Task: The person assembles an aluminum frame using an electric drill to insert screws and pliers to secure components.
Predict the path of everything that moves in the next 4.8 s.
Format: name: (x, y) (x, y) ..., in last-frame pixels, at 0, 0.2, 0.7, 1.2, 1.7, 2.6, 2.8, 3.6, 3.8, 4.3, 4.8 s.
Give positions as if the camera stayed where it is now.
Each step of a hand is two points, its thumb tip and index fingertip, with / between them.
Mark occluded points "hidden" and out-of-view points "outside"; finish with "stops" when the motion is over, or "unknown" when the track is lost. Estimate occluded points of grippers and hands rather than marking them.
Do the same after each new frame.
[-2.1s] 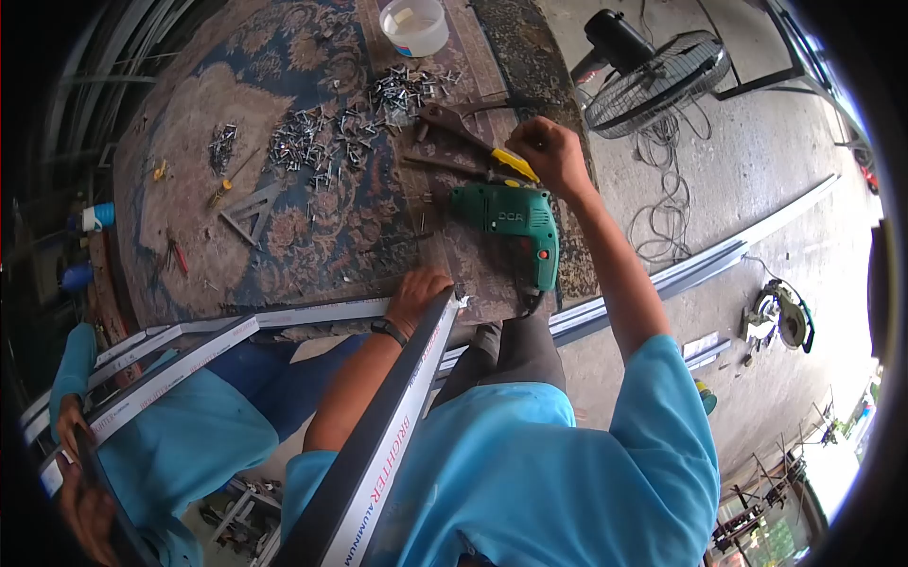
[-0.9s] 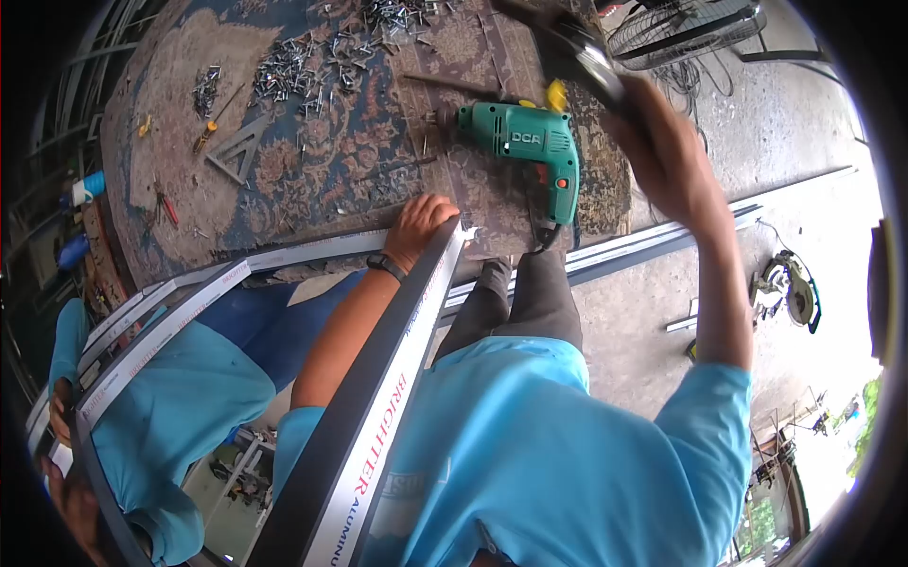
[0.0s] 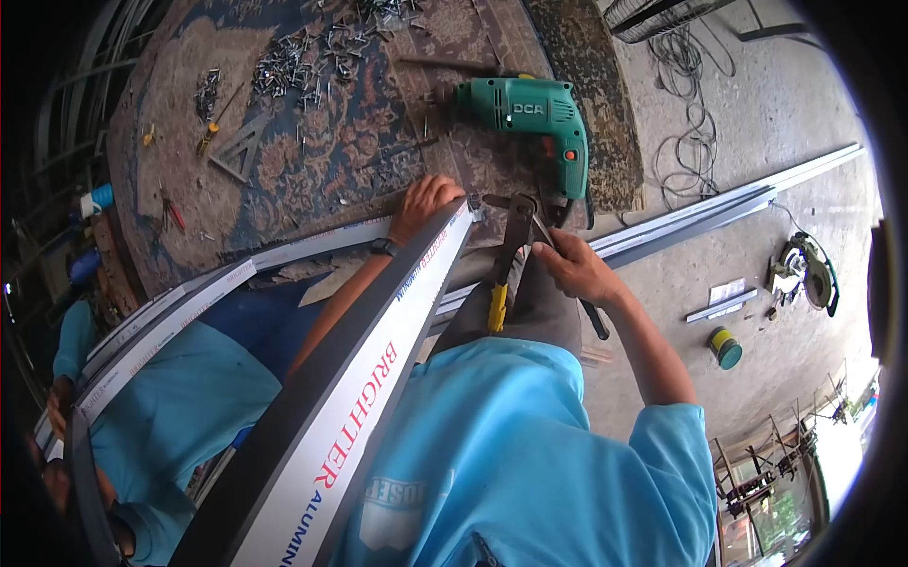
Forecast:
right hand: (537, 245)/(545, 258) (537, 246)/(544, 257) (542, 233)/(557, 231) (536, 225)/(503, 256) (510, 289)/(514, 291) (497, 285)/(501, 303) (507, 284)/(517, 295) (511, 274)/(483, 284) (498, 267)/(497, 290) (544, 264)/(534, 246) (502, 289)/(513, 315)

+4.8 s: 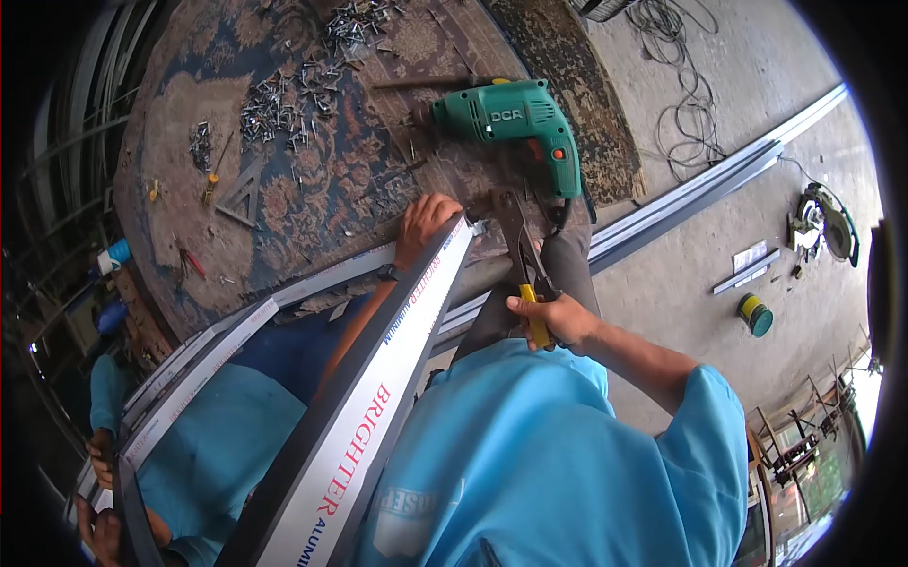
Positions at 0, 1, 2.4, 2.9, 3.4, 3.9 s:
hand riveter with yellow grip: (521, 252) (523, 252) (526, 244) (526, 236) (712, 268) (763, 191)
right hand: (509, 300)/(524, 324) (511, 290)/(523, 309) (563, 268)/(554, 251) (511, 287)/(525, 307) (748, 333)/(763, 302) (821, 285)/(832, 253)

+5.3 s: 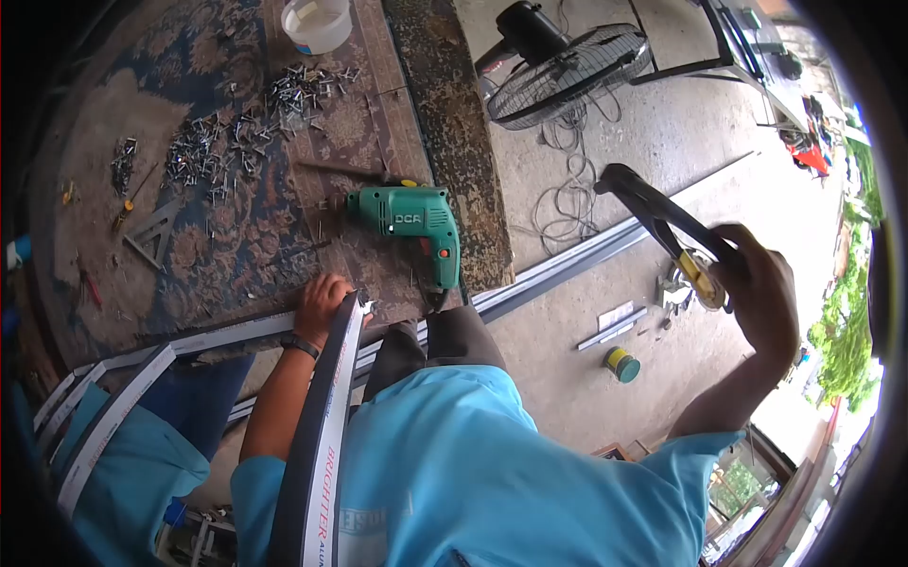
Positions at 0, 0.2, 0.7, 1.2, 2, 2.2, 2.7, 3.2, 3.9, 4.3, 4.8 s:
hand riveter with yellow grip: (660, 215) (619, 145) (407, 108) (417, 152) stops
green electric drill: (409, 218) (409, 218) (409, 218) (404, 214) (471, 299) (471, 313) (482, 310) (471, 303) (469, 297) stops
aluminum frame: (326, 390) (325, 391) (331, 395) (325, 402) (288, 398) (286, 394) (288, 392) (286, 388) stops
right hand: (726, 262)/(723, 236) (686, 225)/(691, 203) (445, 98)/(456, 90) (407, 232)/(443, 208) (483, 312)/(482, 291) (484, 333)/(483, 307) (494, 329)/(495, 301) (482, 320)/(477, 295) (478, 314)/(475, 289) stops

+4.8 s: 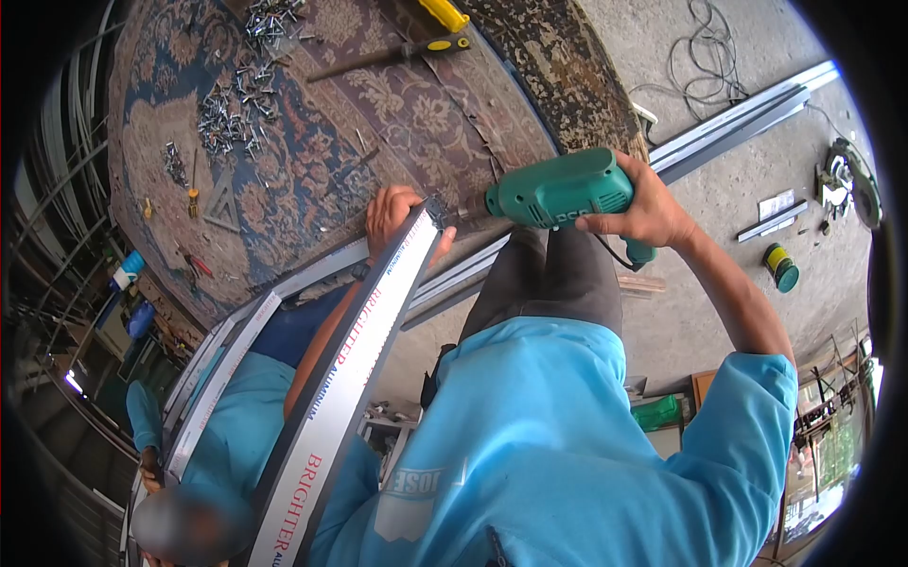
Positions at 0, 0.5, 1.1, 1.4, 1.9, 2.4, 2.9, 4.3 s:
green electric drill: (566, 191) (565, 196) (563, 205) (561, 209) (560, 213) (562, 218) (558, 220) (416, 111)
aluminum frame: (350, 336) (346, 339) (343, 338) (340, 341) (334, 339) (329, 337) (330, 336) (413, 322)
right hand: (586, 227)/(578, 170) (587, 233)/(575, 166) (589, 240)/(572, 171) (589, 245)/(570, 177) (592, 249)/(570, 183) (593, 252)/(572, 190) (592, 253)/(570, 191) (412, 127)/(450, 83)

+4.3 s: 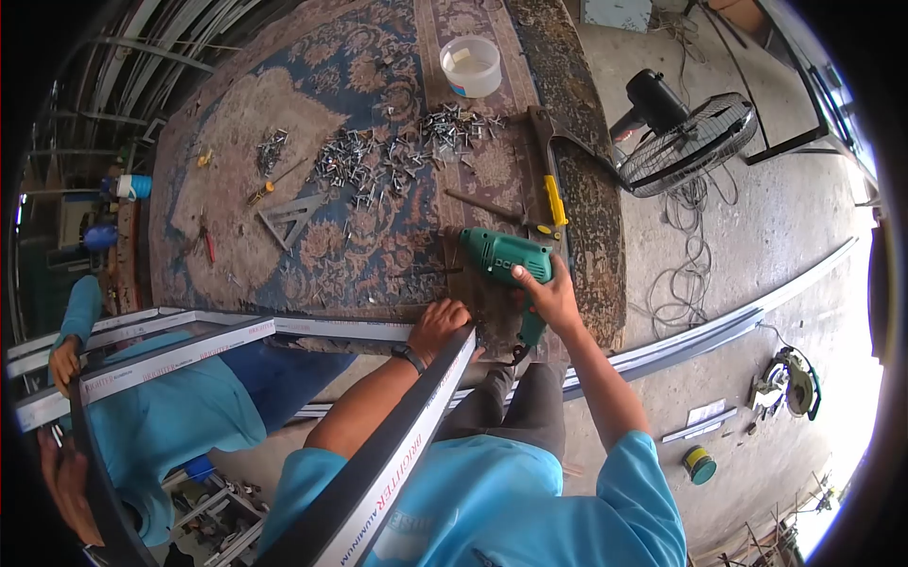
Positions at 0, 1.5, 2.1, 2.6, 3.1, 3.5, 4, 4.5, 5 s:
green electric drill: (511, 261) (516, 240) stops
aluminum frame: (423, 404) (445, 403) (449, 406) (453, 408) (456, 412) (454, 407) (432, 408) (440, 405) (446, 409)
right hand: (518, 270)/(540, 255) (464, 151)/(468, 121) (457, 128)/(448, 112) (461, 122)/(454, 119) (427, 141)/(427, 138) (428, 137)/(431, 132) (455, 129)/(454, 134) (451, 115)/(454, 118) (457, 114)/(448, 109)

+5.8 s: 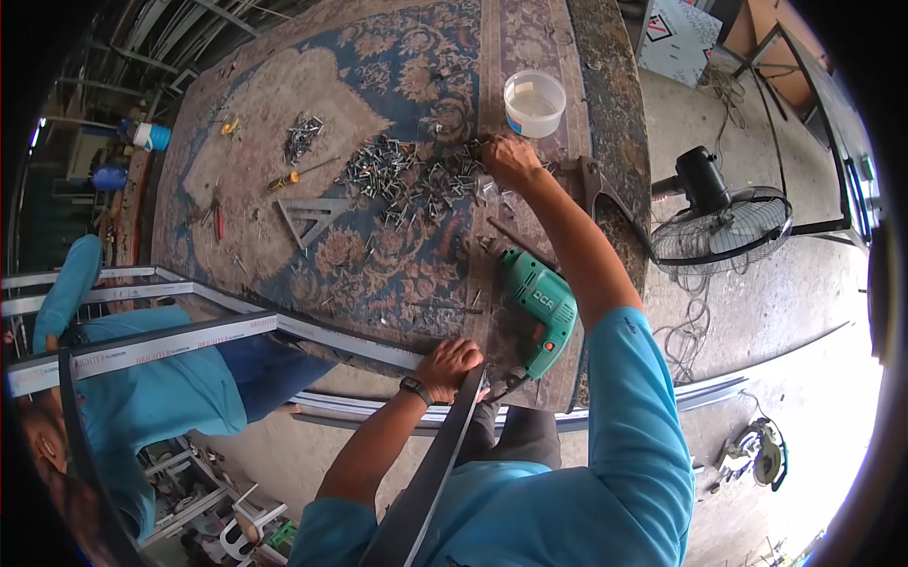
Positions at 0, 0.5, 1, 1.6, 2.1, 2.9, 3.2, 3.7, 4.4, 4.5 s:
hand riveter with yellow grip: (596, 196) (596, 196) (596, 196) (596, 196) (596, 196) (596, 196) (596, 196) (582, 243) (513, 433) (512, 431)
aluminum frame: (447, 439) (443, 439) (426, 440) (380, 424) (377, 406) (398, 399) (380, 414) (388, 425) stops
small metal rivet: hidden hidden (504, 150) (499, 382) (496, 386) (491, 378) hidden hidden hidden hidden
right hand: (493, 159)/(494, 155) (486, 163)/(488, 159) (506, 149)/(506, 153) (503, 386)/(508, 383) (504, 392)/(507, 388) (498, 392)/(497, 389) (513, 386)/(514, 376) (601, 207)/(611, 201) (524, 435)/(533, 438) (521, 433)/(531, 437)

